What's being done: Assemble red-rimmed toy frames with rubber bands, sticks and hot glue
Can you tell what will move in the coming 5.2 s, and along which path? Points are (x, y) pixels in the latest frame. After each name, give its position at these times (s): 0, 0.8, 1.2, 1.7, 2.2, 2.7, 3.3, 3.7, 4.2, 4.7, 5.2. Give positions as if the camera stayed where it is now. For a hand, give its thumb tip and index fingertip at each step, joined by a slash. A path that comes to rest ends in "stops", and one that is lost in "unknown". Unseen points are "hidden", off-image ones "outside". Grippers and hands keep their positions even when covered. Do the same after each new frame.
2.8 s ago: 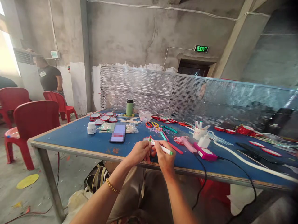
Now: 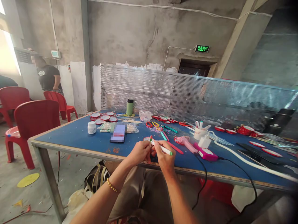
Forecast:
white marker with green end: (162, 148) (162, 148) (163, 148) (163, 148) (165, 149) (164, 148) (163, 148) (165, 148) (168, 149) (186, 150) (185, 147)
left hand: (152, 146)/(150, 152) (152, 146)/(150, 152) (152, 146)/(150, 152) (152, 146)/(150, 152) (153, 146)/(151, 152) (154, 146)/(152, 152) (154, 146)/(151, 152) (153, 146)/(151, 152) (154, 146)/(152, 152) (154, 144)/(154, 149) (153, 143)/(154, 147)
right hand: (155, 142)/(155, 145) (156, 142)/(155, 145) (156, 141)/(155, 145) (156, 141)/(155, 146) (158, 141)/(157, 145) (157, 141)/(156, 144) (157, 141)/(155, 144) (157, 140)/(156, 144) (160, 140)/(159, 140) (176, 142)/(175, 140) (180, 144)/(177, 140)

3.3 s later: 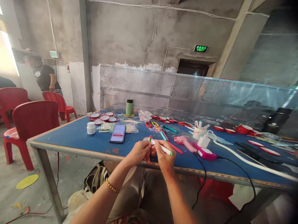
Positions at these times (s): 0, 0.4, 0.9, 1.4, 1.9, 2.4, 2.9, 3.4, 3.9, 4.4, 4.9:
white marker with green end: (162, 148) (164, 148) (167, 149) (186, 149) (184, 147) (180, 147) (163, 145) stops
right hand: (156, 141)/(155, 144) (157, 140)/(155, 144) (160, 140)/(158, 140) (176, 141)/(174, 140) (179, 143)/(177, 140) (176, 145)/(174, 140) (158, 139)/(156, 137) (155, 141)/(153, 141) stops

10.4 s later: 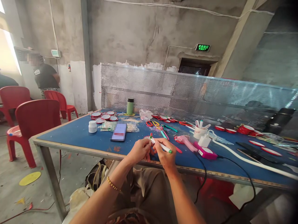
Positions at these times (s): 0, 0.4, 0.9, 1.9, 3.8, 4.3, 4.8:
white marker with green end: (162, 146) (162, 146) (162, 146) (196, 147) (171, 137) stops
right hand: (156, 141)/(154, 144) (156, 141)/(154, 144) (156, 140)/(154, 144) (200, 150)/(197, 143) (170, 127)/(169, 129) unknown

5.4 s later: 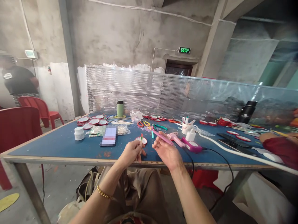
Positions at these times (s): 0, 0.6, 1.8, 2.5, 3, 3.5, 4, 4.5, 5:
pink marker: (163, 138) (163, 145) (153, 147) (156, 147) (156, 147) (156, 148) (154, 149) stops
right hand: (162, 140)/(160, 133) (158, 141)/(154, 142) (148, 142)/(146, 143) (150, 141)/(148, 141) (151, 141)/(150, 141) (151, 142)/(149, 144) (149, 143)/(147, 146) stops

